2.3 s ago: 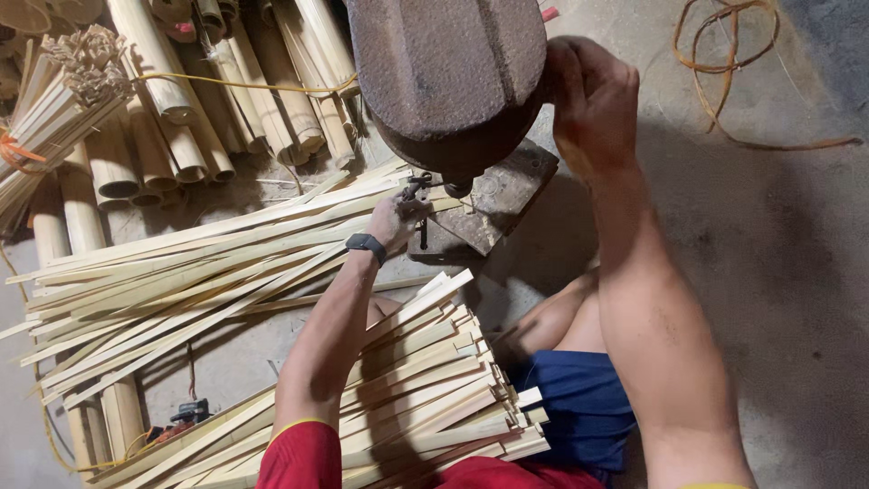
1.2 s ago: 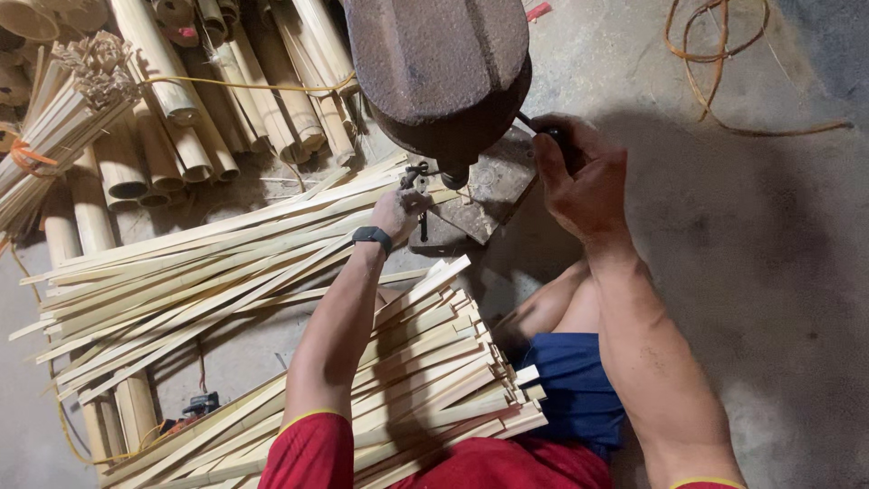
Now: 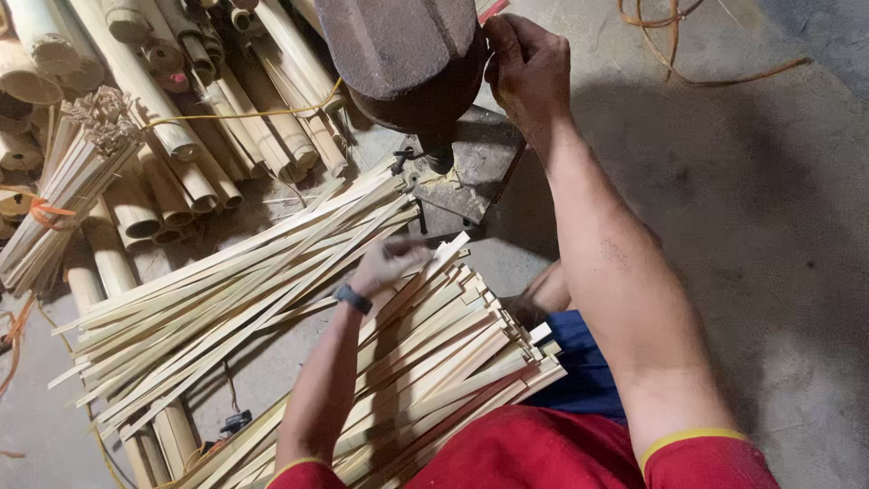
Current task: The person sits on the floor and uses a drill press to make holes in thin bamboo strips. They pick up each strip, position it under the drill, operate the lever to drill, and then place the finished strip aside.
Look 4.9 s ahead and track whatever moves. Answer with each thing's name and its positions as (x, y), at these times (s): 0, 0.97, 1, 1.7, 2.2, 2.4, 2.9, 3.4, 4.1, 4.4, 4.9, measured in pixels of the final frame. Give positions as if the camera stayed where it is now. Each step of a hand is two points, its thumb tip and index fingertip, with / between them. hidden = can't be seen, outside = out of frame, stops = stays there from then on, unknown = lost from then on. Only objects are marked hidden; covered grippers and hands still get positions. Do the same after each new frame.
drill press feed lever: (492, 49) (496, 66) (496, 63) (495, 71) (499, 72) (501, 72) (503, 79) (510, 106) (495, 52) stops
thin bamboo strip: (301, 356) (282, 355) (282, 348) (242, 278) (237, 272) (241, 270) (237, 269) (240, 271) (241, 269) hidden hidden
left hand: (423, 254)/(422, 243) (402, 234)/(400, 234) (405, 229)/(402, 229) (415, 222)/(420, 217) (420, 204)/(418, 198) (425, 203)/(419, 196) (421, 197)/(412, 191) (423, 199)/(410, 195) (418, 203)/(410, 193) (371, 214)/(358, 201) (393, 251)/(391, 236)
right hand: (490, 18)/(478, 39) (491, 44)/(482, 59) (489, 44)/(480, 60) (488, 55)/(483, 66) (495, 62)/(489, 67) (497, 61)/(491, 71) (507, 70)/(494, 81) (507, 105)/(499, 106) (499, 25)/(488, 57) stops

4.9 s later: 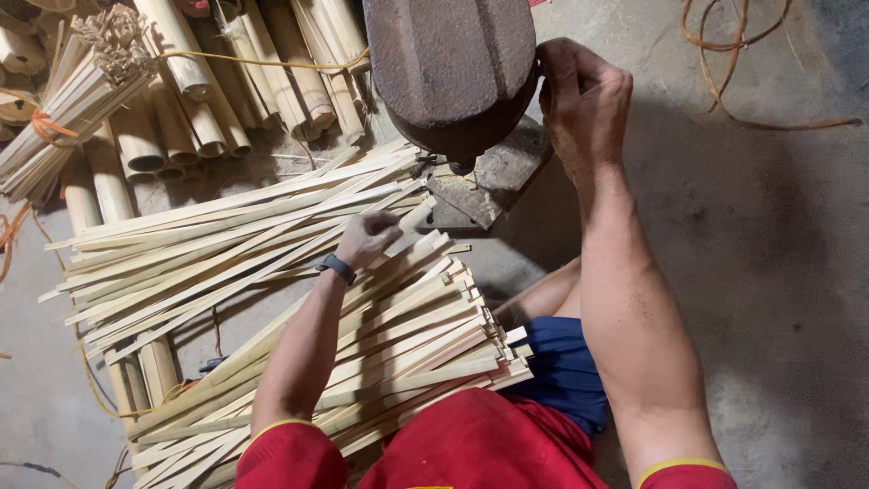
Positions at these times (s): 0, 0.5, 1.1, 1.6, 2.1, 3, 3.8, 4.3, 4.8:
drill press feed lever: (545, 65) (544, 73) (538, 76) (539, 78) (543, 93) (546, 132) (538, 60) stops
thin bamboo strip: (282, 326) (277, 319) (211, 253) (242, 235) (242, 236) (244, 236) hidden hidden hidden
thin bamboo strip: hidden hidden hidden hidden hidden hidden hidden (273, 334) (310, 297)
left hand: (402, 239)/(402, 223) (381, 225)/(383, 205) (405, 213)/(409, 208) (420, 186)/(415, 185) (419, 185)/(417, 183) (423, 187)/(417, 185) (390, 218)/(384, 209) (405, 231)/(406, 224) (462, 226)/(467, 216)
right hand: (550, 43)/(531, 73) (545, 53)/(528, 71) (537, 60)/(526, 71) (538, 61)/(528, 70) (542, 82)/(530, 89) (541, 135)/(531, 134) (539, 33)/(529, 61) (538, 41)/(528, 58) (542, 36)/(532, 53)

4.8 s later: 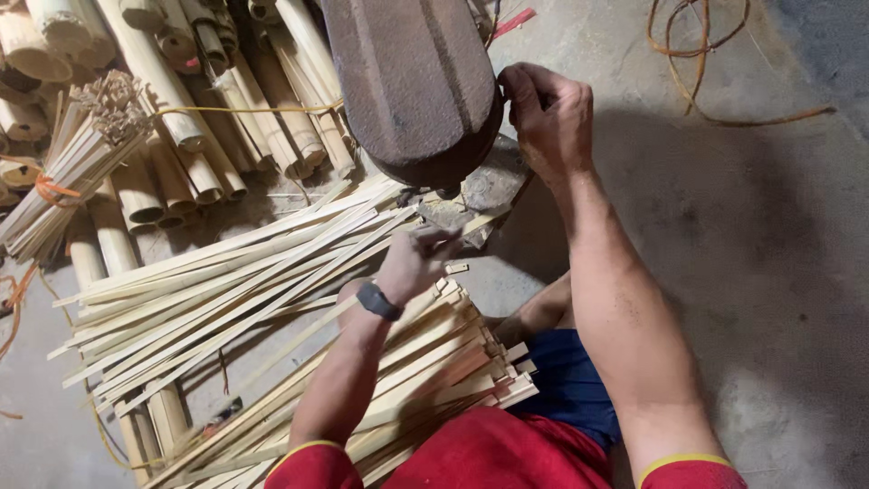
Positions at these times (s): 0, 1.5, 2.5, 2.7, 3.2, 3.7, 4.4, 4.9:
drill press feed lever: (508, 90) (519, 124) (523, 148) (524, 152) (512, 97) (512, 92) (514, 104) (518, 105)
thin bamboo strip: (312, 330) (251, 287) (253, 285) (253, 285) (254, 285) hidden hidden hidden
thin bamboo strip: hidden hidden hidden hidden hidden (279, 376) (310, 319) (237, 293)
left hand: (455, 247)/(459, 237) (422, 223)/(417, 216) (421, 222)/(418, 217) (421, 222)/(418, 217) (421, 223)/(418, 217) (396, 280)/(397, 275) (426, 238)/(429, 234) (412, 227)/(409, 223)
right hand: (508, 67)/(502, 82) (520, 114)/(507, 116) (518, 152)/(510, 146) (520, 158)/(514, 151) (516, 80)/(502, 88) (509, 72)/(504, 95) (510, 84)/(502, 94) (515, 86)/(507, 95)

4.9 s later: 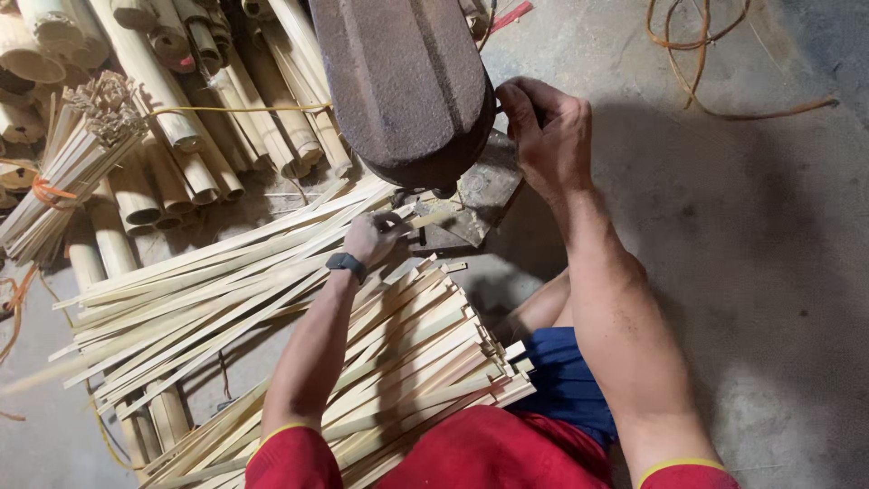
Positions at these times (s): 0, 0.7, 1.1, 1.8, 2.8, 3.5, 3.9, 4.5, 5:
drill press feed lever: (505, 106) (501, 116) (506, 137) (510, 147) (498, 99) (496, 104) (496, 108) (498, 112) (505, 132)
thin bamboo strip: (231, 299) (250, 288) (245, 289) (246, 290) hidden hidden hidden hidden hidden
left hand: (405, 228)/(403, 224) (409, 212)/(405, 204) (409, 212)/(405, 206) (410, 212)/(404, 208) (357, 232)/(347, 221) (405, 237)/(405, 229) (404, 226)/(400, 219) (407, 218)/(402, 204) (407, 216)/(402, 207)
right hand: (502, 87)/(495, 96) (500, 98)/(489, 104) (506, 133)/(497, 136) (506, 147)/(499, 144) (494, 78)/(488, 95) (494, 85)/(486, 98) (496, 90)/(488, 96) (497, 93)/(488, 100) (502, 124)/(495, 123)

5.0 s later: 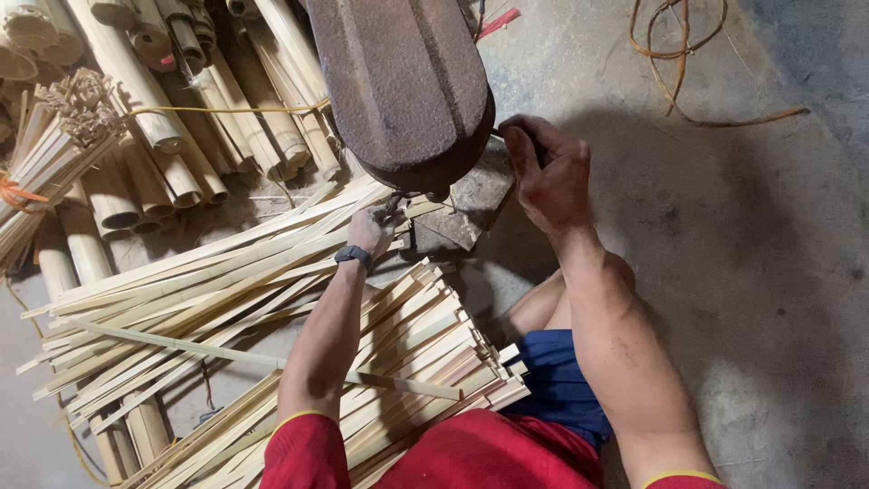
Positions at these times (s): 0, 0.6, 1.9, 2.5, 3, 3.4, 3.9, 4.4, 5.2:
drill press feed lever: (511, 136) (513, 151) (503, 87) (500, 93) (502, 100) (511, 118) (510, 136) (516, 149) (502, 93)
thin greenish bamboo strip: (266, 360) (266, 360) (234, 357) (242, 291) (239, 279) (227, 261) (234, 263) (234, 263) hidden
left hand: (402, 218)/(397, 209) (402, 218)/(397, 212) (382, 343)/(382, 342) (403, 224)/(395, 218) (404, 219)/(394, 214) (407, 216)/(395, 210) (403, 217)/(393, 209) (404, 217)/(395, 209) (364, 242)/(353, 221)
right hand: (508, 128)/(500, 126) (508, 156)/(502, 150) (502, 64)/(495, 86) (498, 73)/(493, 79) (505, 78)/(495, 92) (512, 100)/(500, 109) (513, 128)/(501, 131) (513, 146)/(505, 145) (503, 73)/(495, 87)

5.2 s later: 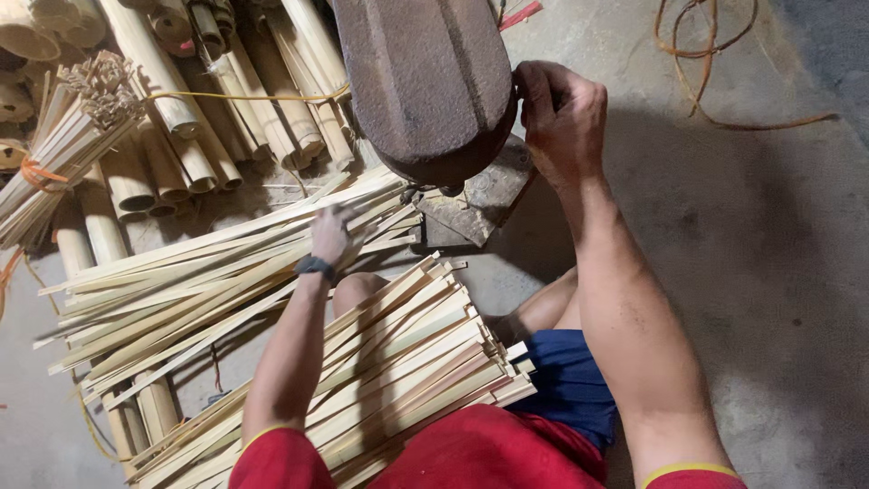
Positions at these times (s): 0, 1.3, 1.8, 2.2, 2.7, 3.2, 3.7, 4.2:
drill press feed lever: (521, 87) (524, 92) (529, 110) (533, 135) (534, 143) (533, 152) (528, 87) (524, 90)
left hand: (375, 234)/(365, 213) (414, 218)/(407, 210) (417, 216)/(411, 208) (416, 216)/(409, 208) (414, 217)/(411, 210) (416, 216)/(412, 209) (397, 214)/(398, 205) (376, 267)/(379, 261)
right hand: (523, 66)/(514, 81) (525, 71)/(514, 85) (533, 90)/(522, 98) (531, 128)/(522, 128) (531, 141)/(522, 140) (531, 154)/(525, 150) (529, 63)/(518, 81) (525, 75)/(517, 89)

